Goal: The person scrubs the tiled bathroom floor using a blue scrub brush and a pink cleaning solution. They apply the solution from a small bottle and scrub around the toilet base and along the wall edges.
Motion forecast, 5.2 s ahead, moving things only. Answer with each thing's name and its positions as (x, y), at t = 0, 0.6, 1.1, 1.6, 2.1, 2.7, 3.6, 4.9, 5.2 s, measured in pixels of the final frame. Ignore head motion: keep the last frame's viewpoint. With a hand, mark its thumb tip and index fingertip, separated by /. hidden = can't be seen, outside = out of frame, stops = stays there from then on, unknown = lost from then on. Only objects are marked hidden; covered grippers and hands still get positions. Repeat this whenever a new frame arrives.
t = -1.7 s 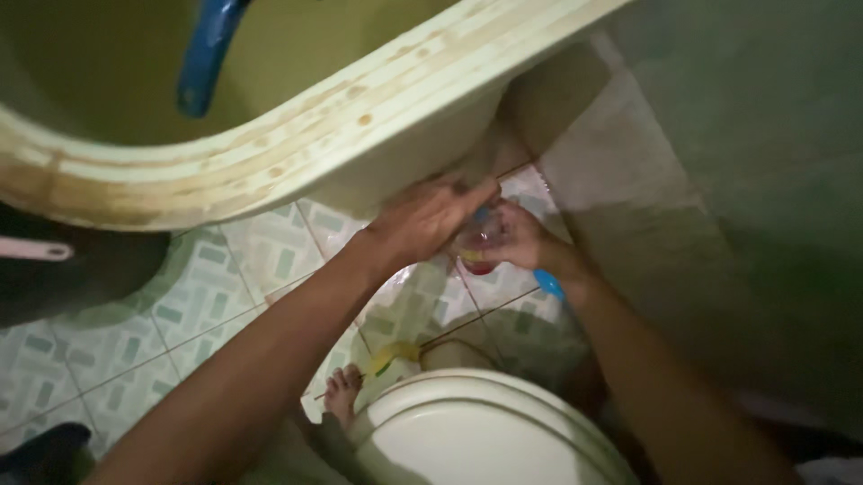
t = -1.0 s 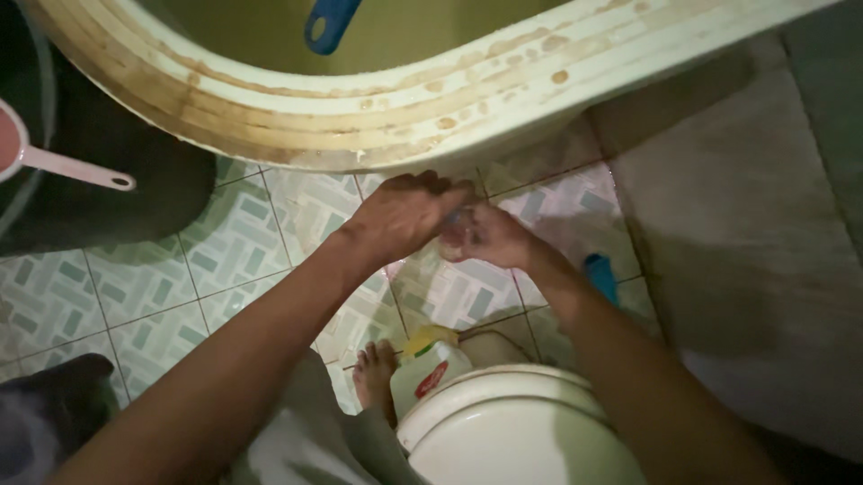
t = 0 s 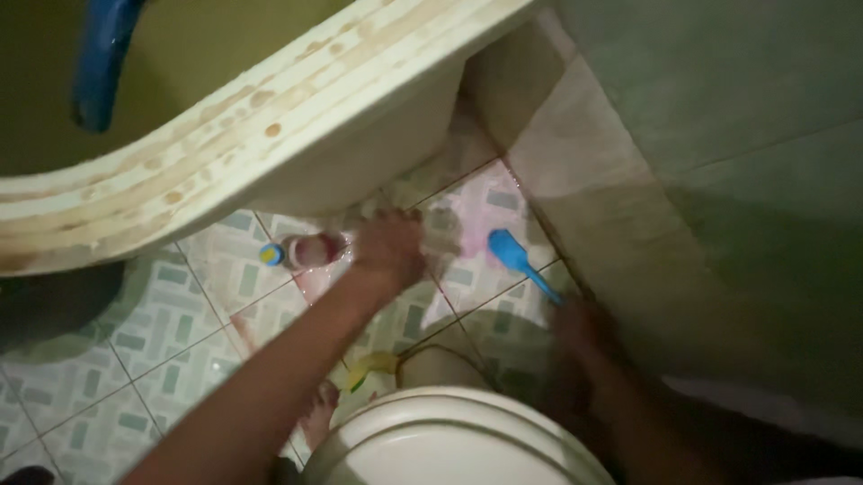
blue scrub brush: (529, 271) (534, 170) (506, 131) (501, 133) (495, 134) (500, 173) (516, 161) (504, 135) (501, 133)
left hand: (416, 260)/(405, 223) (560, 192)/(541, 189) (530, 165)/(507, 161) (508, 153)/(488, 150) (534, 135)/(519, 160) (571, 204)/(540, 209) (579, 202)/(547, 210) (534, 184)/(525, 184) (526, 132)/(512, 130)
right hand: (562, 309)/(572, 311) (565, 226)/(565, 201) (530, 192)/(523, 174) (502, 170)/(492, 171) (508, 168)/(519, 160) (535, 232)/(544, 227) (548, 214)/(545, 211) (515, 180)/(514, 171) (497, 156)/(499, 161)

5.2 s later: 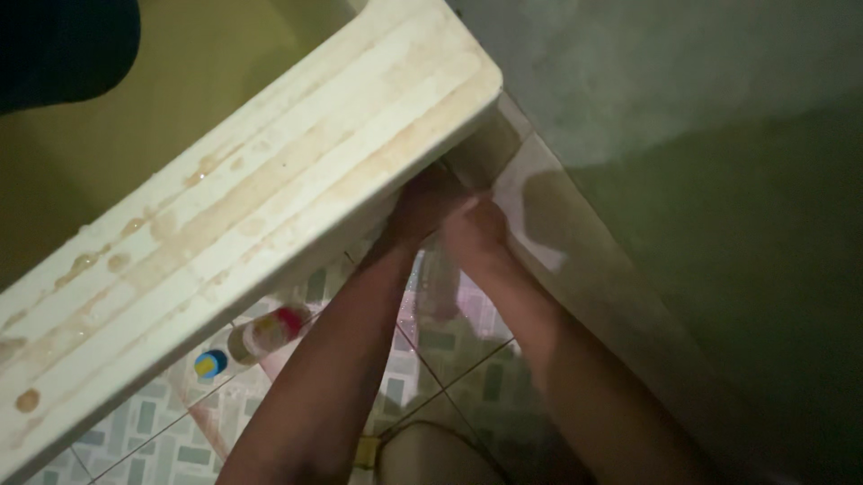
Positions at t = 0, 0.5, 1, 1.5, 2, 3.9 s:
blue scrub brush: (447, 193) (441, 187) (434, 182) (442, 204) (462, 233) hidden
left hand: (476, 189)/(464, 181) (488, 178)/(462, 165) (489, 191)/(455, 176) (479, 220)/(449, 208) (528, 262)/(482, 253) (477, 197)/(454, 191)
right hand: (451, 212)/(454, 216) (445, 197)/(451, 185) (444, 206)/(452, 195) (454, 236)/(455, 236) (475, 241)/(475, 237) (471, 194)/(442, 195)

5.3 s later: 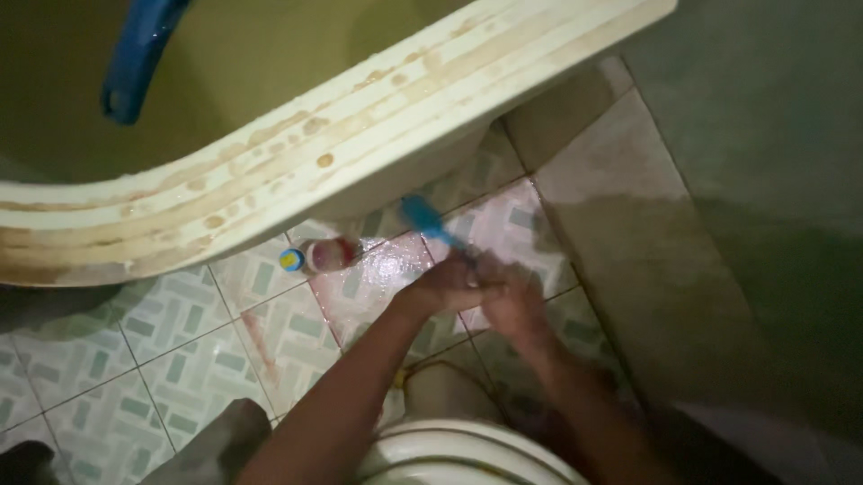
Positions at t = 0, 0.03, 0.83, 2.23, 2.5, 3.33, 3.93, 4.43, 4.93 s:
blue scrub brush: (448, 238) (464, 238) (437, 245) (514, 223) (546, 259) (491, 267) (484, 238) (470, 238) (474, 244)
left hand: (505, 293)/(477, 257) (509, 295)/(488, 262) (526, 253)/(506, 243) (459, 222)/(444, 241) (453, 219)/(438, 240) (414, 212)/(408, 199) (428, 199)/(420, 174) (420, 203)/(416, 187) (484, 239)/(482, 244)
right hand: (491, 294)/(489, 278) (496, 290)/(495, 267) (468, 279)/(467, 258) (552, 252)/(535, 244) (570, 308)/(572, 275) (517, 313)/(519, 299) (507, 268)/(509, 253) (492, 262)/(495, 246) (497, 255)/(487, 238)

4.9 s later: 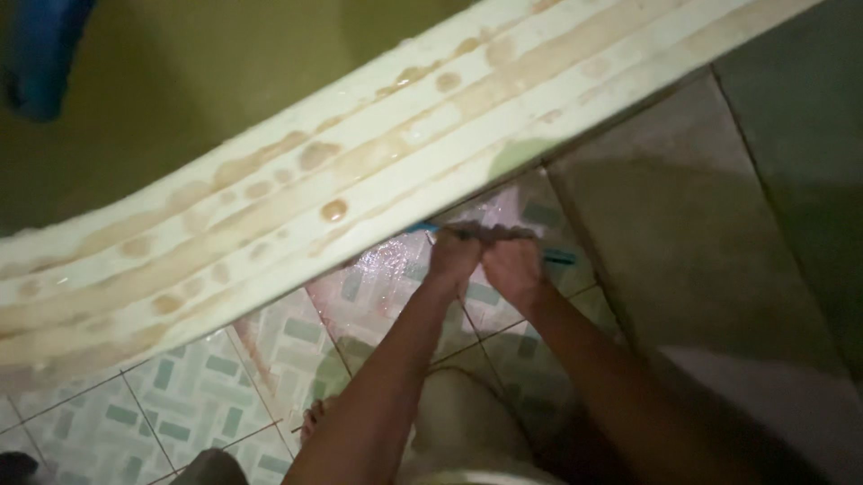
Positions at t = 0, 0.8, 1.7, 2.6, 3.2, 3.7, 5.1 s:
blue scrub brush: (472, 238) (440, 260) (592, 212) (433, 256) (461, 228) (544, 205) (566, 204)
left hand: (484, 234)/(480, 238) (466, 253)/(420, 234) (482, 204)/(472, 202) (475, 262)/(450, 270) (525, 251)/(499, 235) (576, 260)/(537, 218) (571, 238)/(523, 161)
right hand: (497, 251)/(487, 232) (469, 289)/(459, 271) (512, 210)/(516, 202) (454, 258)/(465, 250) (478, 277)/(485, 268) (535, 253)/(545, 232) (573, 241)/(576, 210)

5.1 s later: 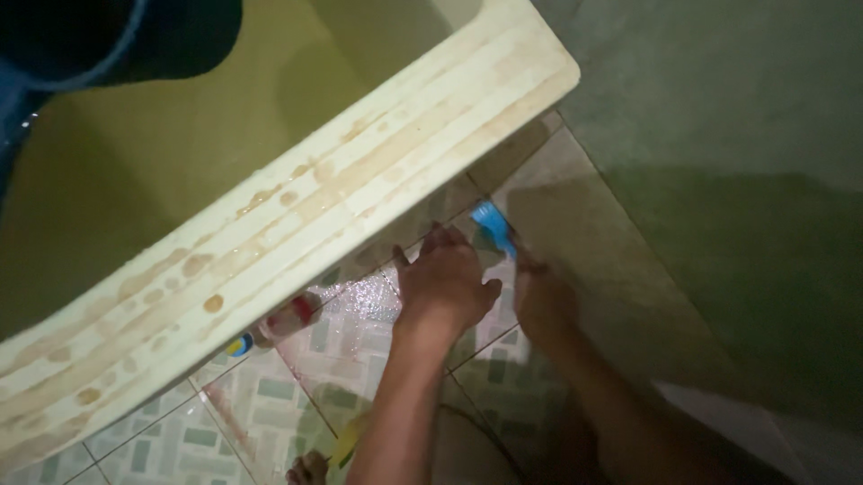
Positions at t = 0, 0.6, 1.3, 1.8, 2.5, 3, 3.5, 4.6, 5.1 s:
blue scrub brush: (508, 245) hidden hidden (481, 220) (495, 214) (494, 230) (494, 247) (464, 284) (470, 252)
left hand: (498, 287)/(447, 228) (496, 271)/(450, 232) (501, 271)/(458, 232) (500, 258)/(448, 227) (494, 265)/(447, 225) (500, 249)/(447, 209) (467, 249)/(426, 213) (411, 238)/(403, 211) (403, 241)/(387, 211)
right hand: (522, 277)/(519, 248) (499, 252)/(502, 237) (458, 199)/(458, 178) (479, 242)/(481, 199) (501, 257)/(500, 248) (474, 218)/(467, 219) (541, 297)/(531, 254) (476, 316)/(487, 278) (477, 287)/(478, 255)

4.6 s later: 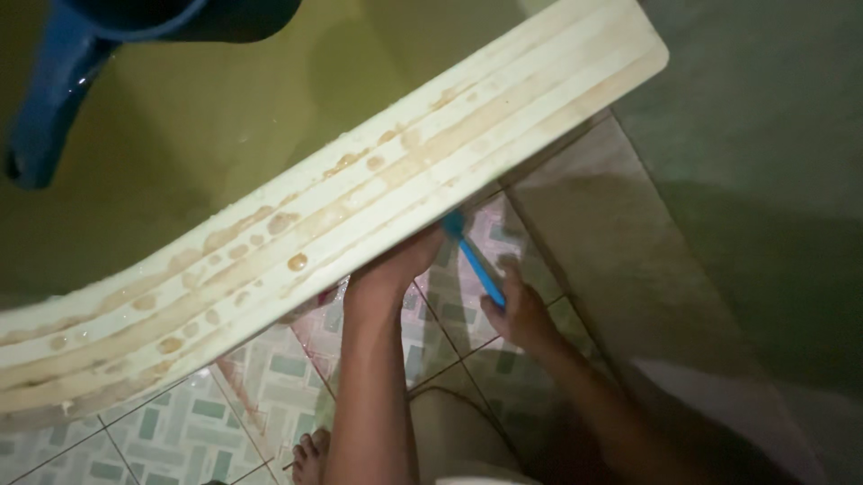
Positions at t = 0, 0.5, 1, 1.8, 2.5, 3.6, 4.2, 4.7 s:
blue scrub brush: (479, 267) (486, 236) (493, 233) (489, 236) (542, 252) (470, 267) (468, 251) hidden
left hand: (440, 211)/(433, 185) (436, 211)/(424, 180) (435, 213)/(415, 175) (416, 210)/(397, 177) (422, 209)/(405, 175) (421, 214)/(415, 183) (421, 215)/(422, 189) (390, 304)/(378, 310)
right hand: (488, 299)/(502, 262) (491, 271)/(493, 240) (495, 263)/(500, 240) (413, 249)/(413, 217) (515, 229)/(518, 227) (482, 282)/(482, 269) (477, 273)/(482, 280) (433, 315)/(441, 317)

